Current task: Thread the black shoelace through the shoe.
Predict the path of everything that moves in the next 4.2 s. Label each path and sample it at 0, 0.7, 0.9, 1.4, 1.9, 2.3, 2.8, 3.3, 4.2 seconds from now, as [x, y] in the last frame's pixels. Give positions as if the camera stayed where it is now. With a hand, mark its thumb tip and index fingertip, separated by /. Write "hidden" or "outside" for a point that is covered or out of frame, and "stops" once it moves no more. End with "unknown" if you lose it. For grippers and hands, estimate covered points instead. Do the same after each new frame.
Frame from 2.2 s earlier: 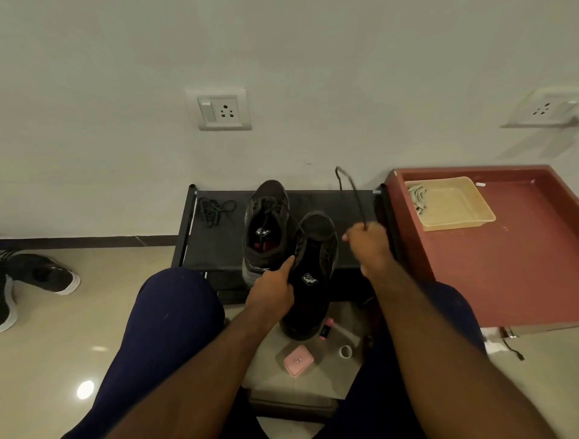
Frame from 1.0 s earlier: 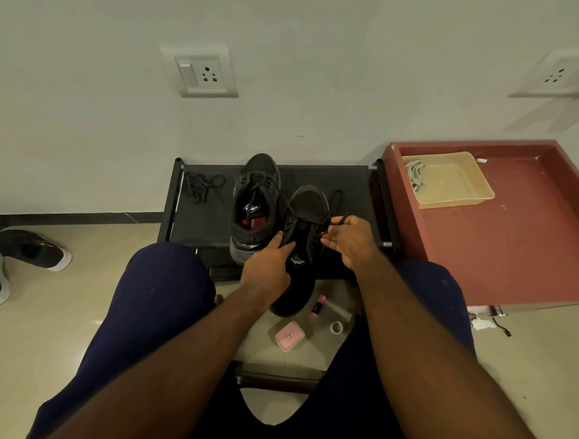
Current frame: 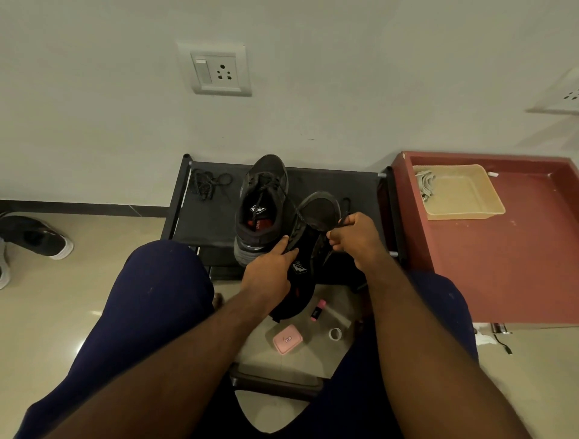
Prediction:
black shoelace: [333, 228] [324, 233] [322, 234] [316, 232] [321, 234] [328, 230] [327, 237] [345, 235] [364, 229]
left hand: [279, 273]/[296, 242] [278, 271]/[294, 240] [278, 272]/[295, 241] [278, 270]/[294, 241] [279, 271]/[292, 240] [282, 271]/[296, 234] [289, 248]/[302, 211] [289, 248]/[306, 211] [289, 250]/[300, 214]
right hand: [331, 236]/[339, 228] [328, 234]/[331, 237] [327, 237]/[329, 241] [318, 237]/[327, 248] [325, 243]/[329, 254] [358, 202]/[359, 210] [320, 242]/[329, 258] [366, 209]/[370, 220] [385, 199]/[393, 211]

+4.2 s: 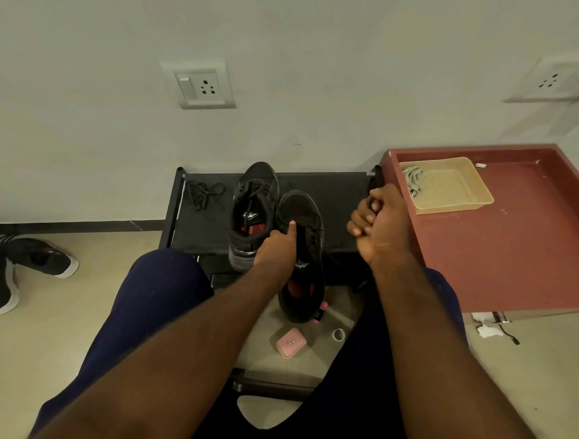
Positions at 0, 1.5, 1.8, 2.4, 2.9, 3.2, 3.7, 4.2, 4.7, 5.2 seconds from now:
black sneaker: [303, 257] [321, 258] [313, 249] [309, 247] [309, 247] [312, 246] [301, 264] [294, 263] [293, 264] [290, 269]
black shoelace: [348, 226] [311, 221] [309, 190] [312, 174] [326, 162] [336, 209] [321, 224] [302, 217] [291, 218] [283, 230]
left hand: [282, 252]/[290, 217] [300, 222]/[295, 219] [300, 170]/[295, 183] [288, 151]/[295, 146] [299, 144]/[290, 130] [297, 237]/[296, 224] [285, 262]/[292, 236] [287, 272]/[285, 240] [285, 270]/[285, 236] [285, 273]/[286, 242]
right hand: [366, 196]/[373, 207] [330, 256]/[348, 229] [331, 230]/[340, 222] [331, 187]/[329, 213] [361, 197]/[350, 199] [330, 226]/[336, 210] [314, 227]/[322, 210] [306, 224]/[302, 213] [295, 215]/[290, 213] [282, 229]/[288, 229]

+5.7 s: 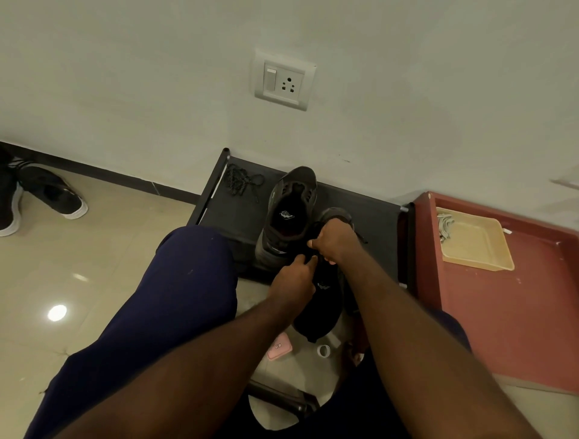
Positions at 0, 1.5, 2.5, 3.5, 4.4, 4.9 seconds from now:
black shoelace: [314, 248] [337, 241] [342, 249] [331, 253] [329, 265] [321, 256]
left hand: [310, 279]/[316, 254] [312, 274]/[308, 265] [311, 277]/[313, 245] [318, 264]/[315, 260] [312, 274]/[311, 244] [312, 268]/[312, 268]
right hand: [307, 243]/[321, 246] [316, 263]/[324, 271] [339, 260]/[339, 272] [313, 279]/[316, 292] [320, 283]/[347, 274] [304, 265]/[304, 272]

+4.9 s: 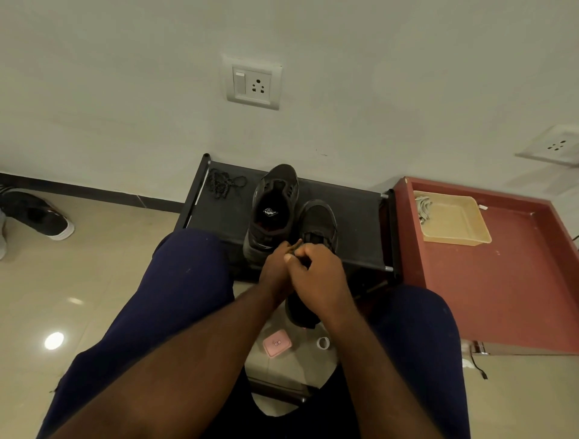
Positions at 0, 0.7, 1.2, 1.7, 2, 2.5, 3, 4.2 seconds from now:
black sneaker: [313, 264] [318, 263] [327, 265] [335, 257] [333, 247] [335, 246] [336, 246] [335, 261]
black shoelace: [303, 244] [319, 235] [325, 240] [330, 234] [331, 223] [332, 224] [334, 225] [367, 173]
left hand: [299, 259]/[299, 259] [305, 256]/[310, 247] [311, 236]/[308, 232] [315, 239]/[309, 243] [314, 227]/[313, 233] [317, 232]/[319, 238] [317, 232]/[325, 230] [371, 62]/[385, 56]
right hand: [288, 255]/[289, 261] [323, 250]/[330, 249] [333, 247]/[339, 254] [347, 233]/[346, 240] [340, 227]/[343, 236] [345, 232]/[348, 238] [348, 234]/[343, 236] [409, 125]/[414, 74]

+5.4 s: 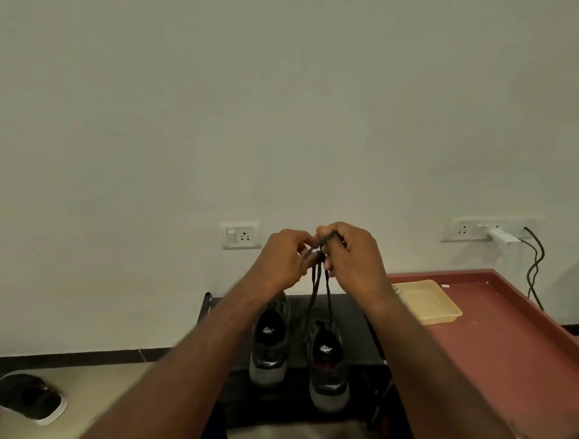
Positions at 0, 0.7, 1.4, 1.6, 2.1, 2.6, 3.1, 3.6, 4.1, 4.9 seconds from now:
black shoelace: [322, 274] [324, 237] [338, 212] [341, 216] [341, 219] [332, 224] [305, 337] [304, 336] stops
left hand: [318, 250]/[315, 254] [303, 121]/[299, 113] [342, 112]/[340, 116] [349, 111]/[350, 120] [353, 110]/[352, 113] [320, 133]/[322, 135] [305, 378]/[304, 384] [301, 346]/[306, 347] [305, 345]/[310, 347] [305, 349]/[308, 352]
right hand: [326, 229]/[315, 238] [335, 163]/[333, 181] [350, 123]/[344, 137] [361, 126]/[349, 139] [354, 135]/[342, 148] [339, 234]/[341, 243] [354, 336]/[344, 339] [333, 328]/[333, 330] [324, 326]/[335, 329] [331, 325]/[335, 330]

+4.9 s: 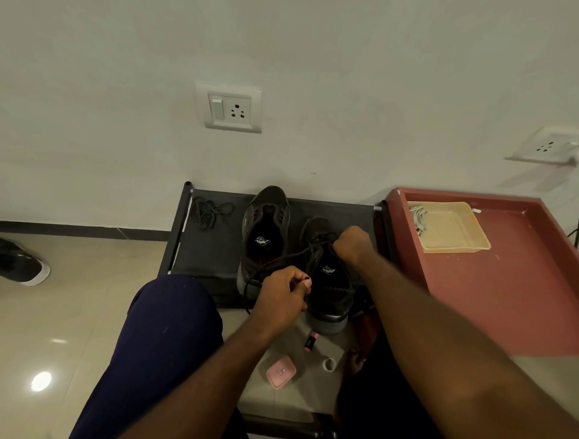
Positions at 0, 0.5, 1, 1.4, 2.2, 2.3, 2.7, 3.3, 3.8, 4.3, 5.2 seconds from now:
black shoelace: [300, 255] [304, 258] [301, 258] [306, 257] [311, 254] [311, 254] [310, 254] [309, 255] [353, 201] [451, 64] [469, 31]
left hand: [307, 278]/[312, 284] [319, 285]/[323, 289] [324, 291]/[325, 292] [323, 292]/[323, 292] [321, 293]/[322, 295] [321, 293]/[323, 295] [321, 292]/[323, 295] [322, 292]/[324, 295] [376, 129]/[383, 131] outside unknown
right hand: [338, 243]/[342, 249] [323, 236]/[319, 233] [327, 231]/[327, 231] [329, 239]/[319, 237] [334, 240]/[345, 248] [337, 241]/[344, 251] [346, 244]/[344, 248] [345, 246]/[340, 253] [379, 157]/[373, 156] outside outside

